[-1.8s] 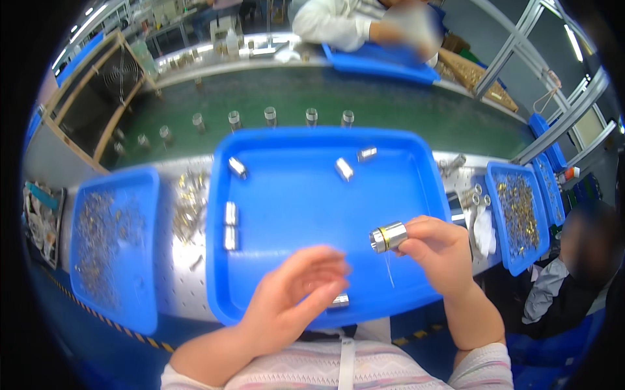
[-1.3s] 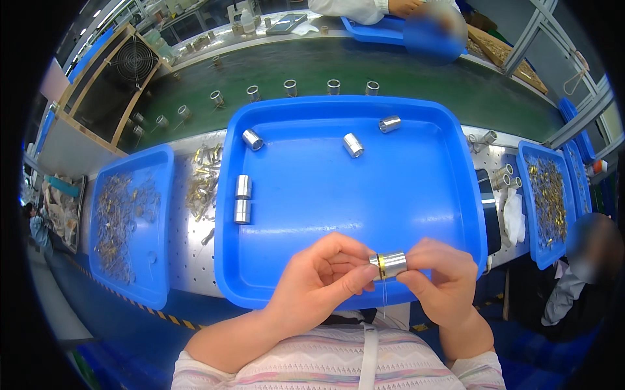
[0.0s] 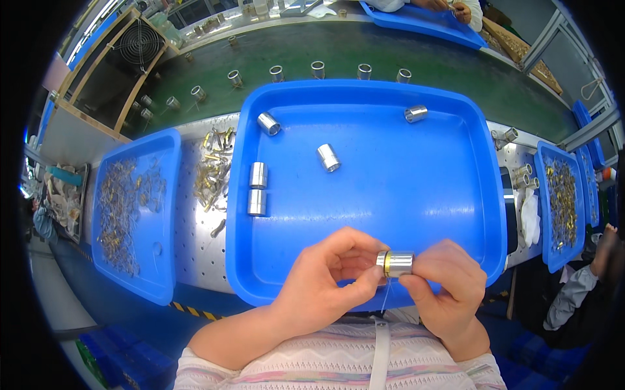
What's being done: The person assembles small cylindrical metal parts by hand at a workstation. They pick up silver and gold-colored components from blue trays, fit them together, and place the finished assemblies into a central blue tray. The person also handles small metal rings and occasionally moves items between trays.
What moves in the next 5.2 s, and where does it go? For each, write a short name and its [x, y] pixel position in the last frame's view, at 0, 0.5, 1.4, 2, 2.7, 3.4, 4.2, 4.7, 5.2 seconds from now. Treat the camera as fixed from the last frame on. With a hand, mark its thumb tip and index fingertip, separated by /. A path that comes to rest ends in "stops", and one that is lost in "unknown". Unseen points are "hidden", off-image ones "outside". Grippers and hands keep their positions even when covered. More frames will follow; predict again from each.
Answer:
silver metal cylinder: [399, 263] [397, 264] [402, 270] [404, 278] [397, 286] [393, 224] [268, 276] stops
silver metal cylinder: [403, 76] [403, 76] [403, 76] [403, 76] [403, 76] [403, 76] [408, 167] [410, 273] [422, 274]
gold-edged metal ring with wire: [384, 263] [380, 264] [386, 269] [387, 277] [377, 285] hidden hidden hidden hidden
gold-edged metal ring with wire: hidden hidden hidden hidden hidden hidden [399, 179] [391, 268] [398, 272]
left hand: [378, 273]/[380, 251] [379, 274]/[379, 248] [376, 290]/[376, 252] [373, 293]/[376, 257] [368, 306]/[375, 264] [158, 235]/[148, 216] [335, 270]/[339, 228] [380, 287]/[384, 253] [387, 295]/[388, 253]
right hand: [394, 276]/[409, 268] [393, 277]/[407, 268] [394, 285]/[404, 270] [391, 292]/[406, 277] [381, 296]/[399, 286] [405, 229]/[415, 211] [425, 179]/[425, 179] [405, 280]/[409, 268] [407, 285]/[417, 273]

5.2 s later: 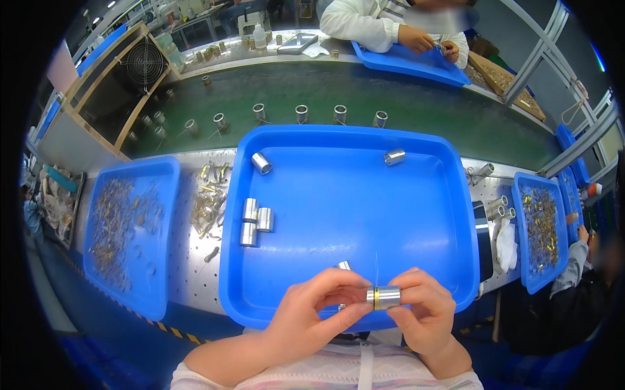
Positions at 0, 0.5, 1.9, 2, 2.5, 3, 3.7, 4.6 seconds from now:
silver metal cylinder: [387, 297] [383, 297] [371, 271] [377, 250] [273, 280] stops
silver metal cylinder: [380, 119] [380, 119] [380, 119] [380, 119] [393, 120] [368, 275] [372, 298] [378, 293]
gold-edged metal ring with wire: [372, 298] [369, 300] [319, 296] [272, 284] hidden hidden hidden hidden
gold-edged metal ring with wire: hidden hidden hidden hidden hidden [364, 280] [357, 292] [368, 297]
left hand: [363, 318]/[363, 282] [360, 317]/[361, 281] [316, 313]/[314, 278] [273, 301]/[266, 266] [138, 254]/[126, 231] [336, 299]/[343, 261] [355, 305]/[353, 279] [354, 311]/[357, 279]
right hand: [381, 309]/[389, 299] [375, 312]/[384, 299] [377, 281]/[386, 269] [386, 246]/[393, 240] [396, 121]/[398, 120] [387, 280]/[385, 266] [371, 308]/[381, 298] [378, 303]/[385, 292]

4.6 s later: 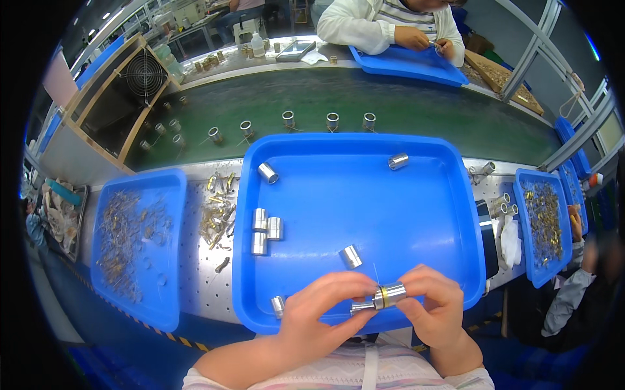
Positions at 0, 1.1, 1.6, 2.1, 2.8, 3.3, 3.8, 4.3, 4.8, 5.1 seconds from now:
silver metal cylinder: [393, 294] [383, 314] [374, 315] [357, 292] stops
silver metal cylinder: [369, 121] [369, 121] [369, 121] [369, 121] [358, 247] [382, 311] [377, 302] [361, 301] [364, 302] [365, 304]
gold-edged metal ring with wire: [380, 298] [368, 312] [359, 313] [162, 246] hidden hidden hidden hidden hidden hidden
gold-edged metal ring with wire: hidden hidden hidden hidden [365, 251] [368, 304] [370, 301] [361, 301] stops
left hand: [367, 312]/[369, 282] [364, 328]/[370, 298] [354, 325]/[358, 297] [173, 261]/[161, 242] [317, 298]/[322, 263] [364, 318]/[360, 287] [360, 318]/[360, 287] [357, 317]/[355, 287] [355, 319]/[357, 289] [358, 323]/[361, 290]
right hand: [390, 304]/[396, 293] [375, 324]/[385, 314] [371, 322]/[378, 312] [381, 171]/[387, 169] [387, 246]/[386, 238] [384, 312]/[389, 302] [378, 314]/[385, 301] [369, 317]/[376, 304] stops

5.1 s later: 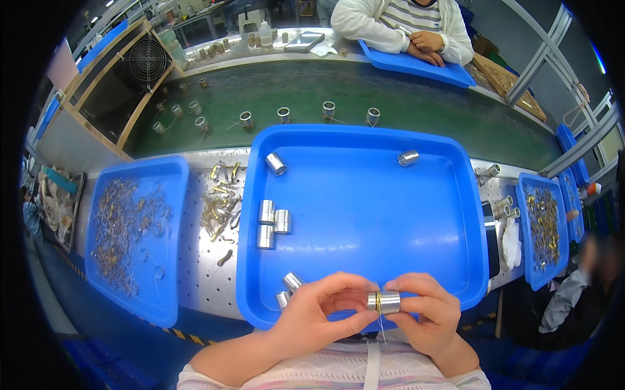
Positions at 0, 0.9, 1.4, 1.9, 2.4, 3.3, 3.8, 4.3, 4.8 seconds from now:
silver metal cylinder: [388, 302] [388, 326] [387, 341] [388, 342] [383, 336] [378, 335] [380, 335] [387, 322] [385, 320]
gold-edged metal ring with wire: [374, 301] [376, 331] [376, 349] [381, 353] [378, 350] [374, 349] [375, 347] [378, 333] [376, 331]
left hand: [368, 321]/[371, 288] [364, 342]/[370, 315] [365, 352]/[367, 336] [370, 355]/[369, 340] [372, 351]/[366, 337] [367, 349]/[363, 336] [367, 348]/[362, 334] [364, 337]/[367, 329] [359, 334]/[367, 325]
right hand: [380, 315]/[390, 303] [386, 331]/[391, 325] [396, 350]/[391, 338] [402, 352]/[393, 339] [400, 350]/[390, 335] [396, 347]/[387, 335] [397, 347]/[387, 333] [387, 336]/[391, 321] [382, 333]/[388, 318]

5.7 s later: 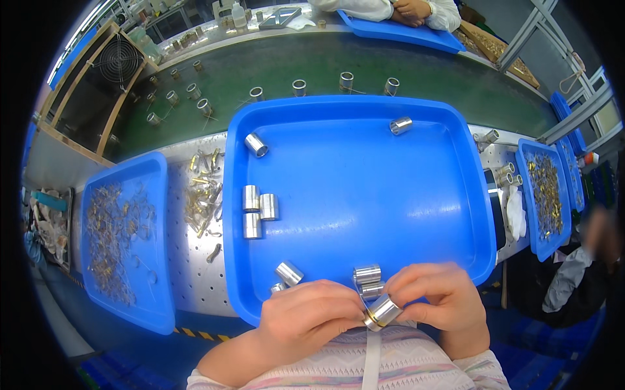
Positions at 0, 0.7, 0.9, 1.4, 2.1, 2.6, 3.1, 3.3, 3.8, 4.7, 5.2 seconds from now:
silver metal cylinder: [384, 311] [381, 313] [380, 314] [378, 315] [375, 318] [390, 291] [390, 296] [400, 297] [403, 301] [392, 321] [388, 311]
gold-edged metal ring with wire: [373, 321] [373, 322] [372, 323] [368, 323] [365, 324] [374, 297] [374, 300] [383, 301] [389, 307] [384, 330] [379, 318]
left hand: [360, 316]/[358, 310] [347, 330]/[362, 317] [345, 332]/[359, 319] [343, 335]/[359, 323] [347, 339]/[358, 325] [354, 318]/[348, 306] [360, 310]/[364, 298] [368, 319]/[369, 299] [375, 319]/[377, 311] [361, 339]/[373, 328] [361, 323]/[368, 313]
right hand: [390, 318]/[389, 302] [387, 323]/[386, 304] [384, 325]/[385, 305] [381, 336]/[387, 312] [378, 333]/[383, 313] [389, 306]/[393, 289] [391, 313]/[395, 297] [395, 311]/[402, 300] [399, 318]/[402, 302] [392, 336]/[395, 316] [393, 323]/[397, 307]

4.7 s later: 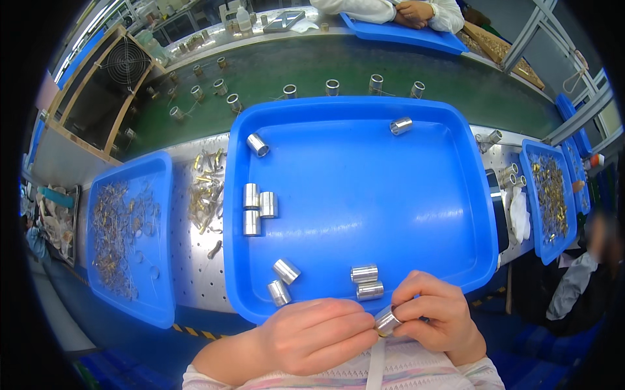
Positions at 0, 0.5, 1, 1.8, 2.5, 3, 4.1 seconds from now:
silver metal cylinder: [388, 321] [386, 312] [393, 308] [394, 305] [385, 306] [378, 309] [394, 215]
gold-edged metal ring with wire: [379, 330] [374, 318] [377, 307] [379, 306] [371, 305] [359, 306] hidden
left hand: [355, 338]/[367, 327] [356, 321]/[363, 312] [369, 324]/[372, 288] [365, 326]/[368, 277] [367, 325]/[375, 286] [353, 314]/[358, 277] [154, 259]/[147, 239]
right hand: [387, 336]/[391, 316] [389, 324]/[393, 307] [387, 321]/[396, 306] [383, 317]/[393, 304] [378, 314]/[388, 305] [373, 306]/[381, 302] [456, 249]/[463, 243]

